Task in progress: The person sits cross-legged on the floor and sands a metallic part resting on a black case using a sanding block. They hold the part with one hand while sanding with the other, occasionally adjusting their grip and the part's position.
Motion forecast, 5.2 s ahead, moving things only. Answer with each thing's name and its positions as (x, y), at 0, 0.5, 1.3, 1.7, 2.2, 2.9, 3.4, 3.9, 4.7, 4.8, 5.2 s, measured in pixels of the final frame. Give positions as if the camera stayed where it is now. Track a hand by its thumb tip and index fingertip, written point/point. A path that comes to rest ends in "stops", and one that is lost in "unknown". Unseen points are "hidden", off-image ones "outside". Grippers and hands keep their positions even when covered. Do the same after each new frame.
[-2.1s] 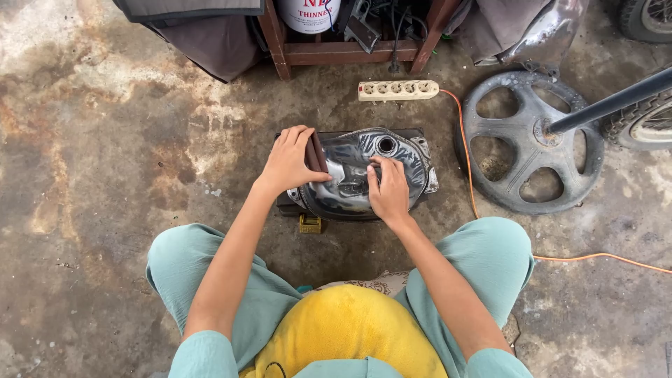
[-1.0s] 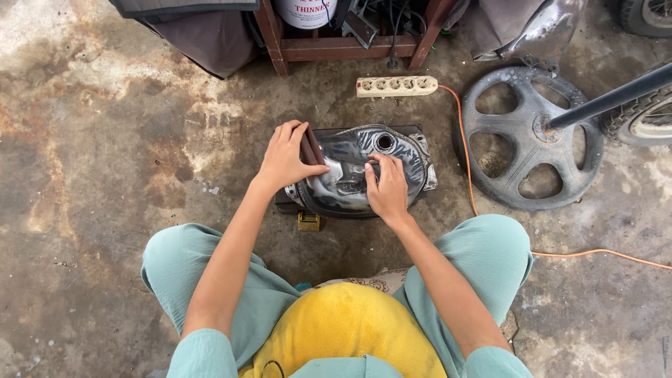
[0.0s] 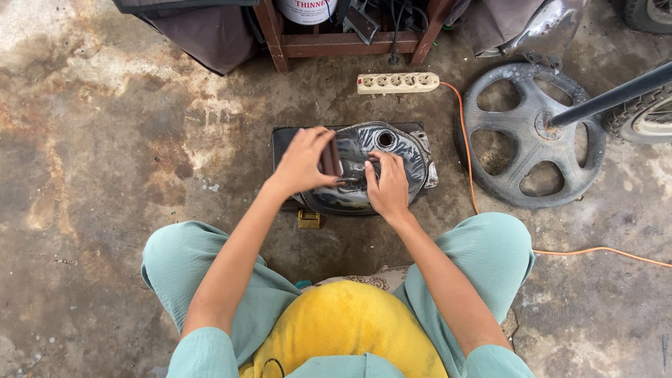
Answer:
brown sanding block: (331, 158) (341, 170) (325, 154) (331, 158) (336, 167) (323, 153) (332, 164) (346, 188) (334, 159) (326, 151) (346, 176)
left hand: (337, 184)/(332, 132) (349, 199)/(348, 143) (338, 180)/(329, 129) (342, 185)/(337, 134) (349, 196)/(345, 140) (337, 180)/(326, 128) (349, 191)/(337, 137) (360, 212)/(355, 158) (350, 185)/(339, 133) (344, 177)/(329, 127) (357, 205)/(357, 150)

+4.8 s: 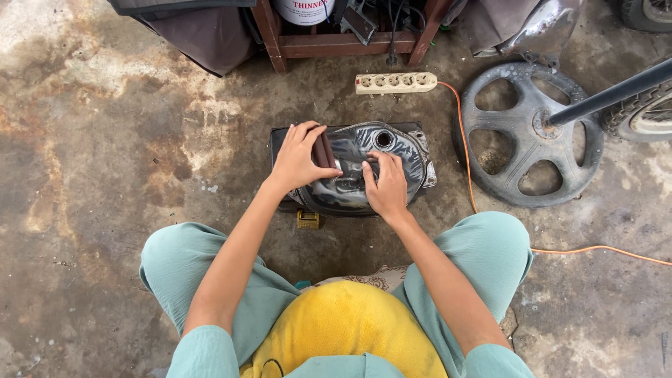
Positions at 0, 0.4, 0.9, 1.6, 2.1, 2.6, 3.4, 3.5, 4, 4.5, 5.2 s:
brown sanding block: (322, 151) (343, 177) (344, 189) (336, 178) (341, 192) (344, 195) (320, 173) (338, 187) (330, 162) (319, 152) (322, 159)
left hand: (340, 177)/(325, 128) (353, 205)/(353, 151) (354, 217)/(357, 162) (348, 206)/(345, 151) (355, 217)/(347, 162) (361, 213)/(341, 166) (345, 187)/(311, 148) (364, 203)/(333, 159) (354, 182)/(325, 134) (341, 174)/(317, 128) (340, 180)/(320, 135)

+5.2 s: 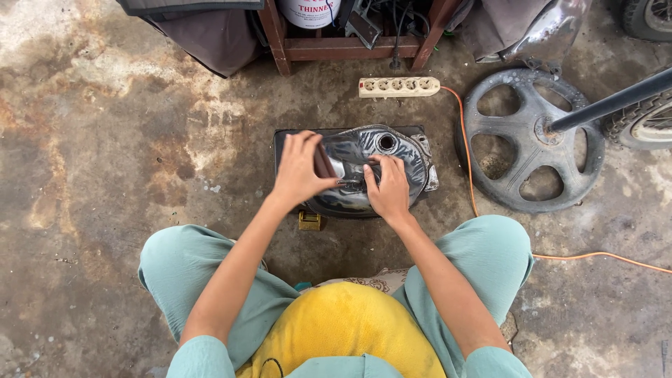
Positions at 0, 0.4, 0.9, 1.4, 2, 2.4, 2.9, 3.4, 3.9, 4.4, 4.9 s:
brown sanding block: (322, 162) (323, 160) (347, 186) (344, 178) (346, 183) (316, 151) (334, 167) (346, 180) (352, 190) (342, 183) (326, 176)
left hand: (340, 183)/(320, 138) (339, 182)/(321, 135) (360, 208)/(349, 159) (360, 209)/(347, 148) (362, 211)/(355, 153) (336, 176)/(312, 128) (352, 194)/(337, 140) (361, 207)/(352, 152) (364, 212)/(355, 159) (362, 206)/(341, 156) (354, 194)/(318, 148)

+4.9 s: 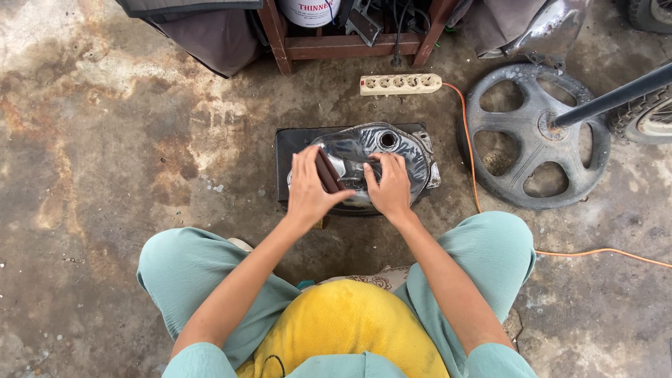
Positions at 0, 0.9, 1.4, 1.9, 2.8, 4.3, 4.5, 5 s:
brown sanding block: (327, 174) (339, 186) (350, 197) (340, 186) (347, 176) (350, 192) (348, 187) (358, 196)
left hand: (355, 192)/(318, 146) (368, 204)/(331, 160) (372, 213)/(342, 166) (369, 203)/(330, 158) (364, 203)/(345, 147) (369, 213)/(344, 162) (368, 213)/(344, 157) (376, 224)/(354, 167)

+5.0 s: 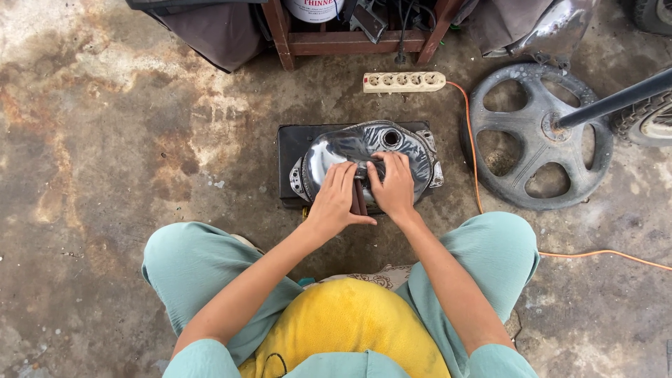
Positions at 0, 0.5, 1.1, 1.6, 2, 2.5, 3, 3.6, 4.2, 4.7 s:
brown sanding block: (358, 196) (316, 168) (317, 169) (334, 177) (343, 193) (326, 166) (354, 188) (360, 197) (351, 191) (329, 159)
left hand: (376, 224)/(355, 167) (341, 187)/(306, 142) (341, 189)/(305, 144) (357, 200)/(328, 148) (361, 214)/(330, 164) (346, 187)/(317, 138) (371, 214)/(353, 158) (373, 221)/(360, 166) (368, 211)/(345, 161) (345, 178)/(322, 132)

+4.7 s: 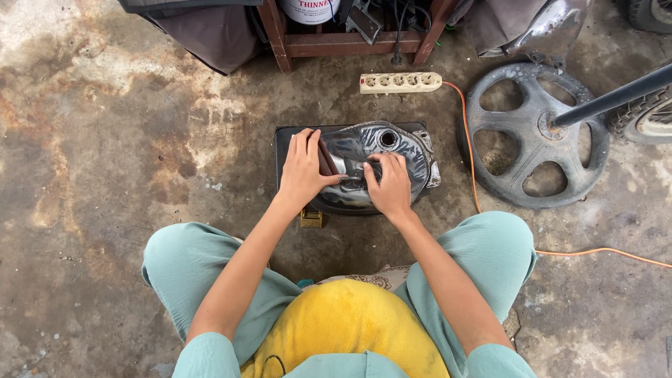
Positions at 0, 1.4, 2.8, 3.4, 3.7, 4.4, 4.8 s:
brown sanding block: (326, 160) (323, 167) (337, 177) (325, 161) (349, 189) (341, 173) (349, 188)
left hand: (341, 178)/(318, 132) (344, 187)/(311, 141) (355, 198)/(333, 147) (341, 183)/(317, 135) (362, 213)/(349, 158) (354, 198)/(342, 144) (366, 211)/(350, 159)

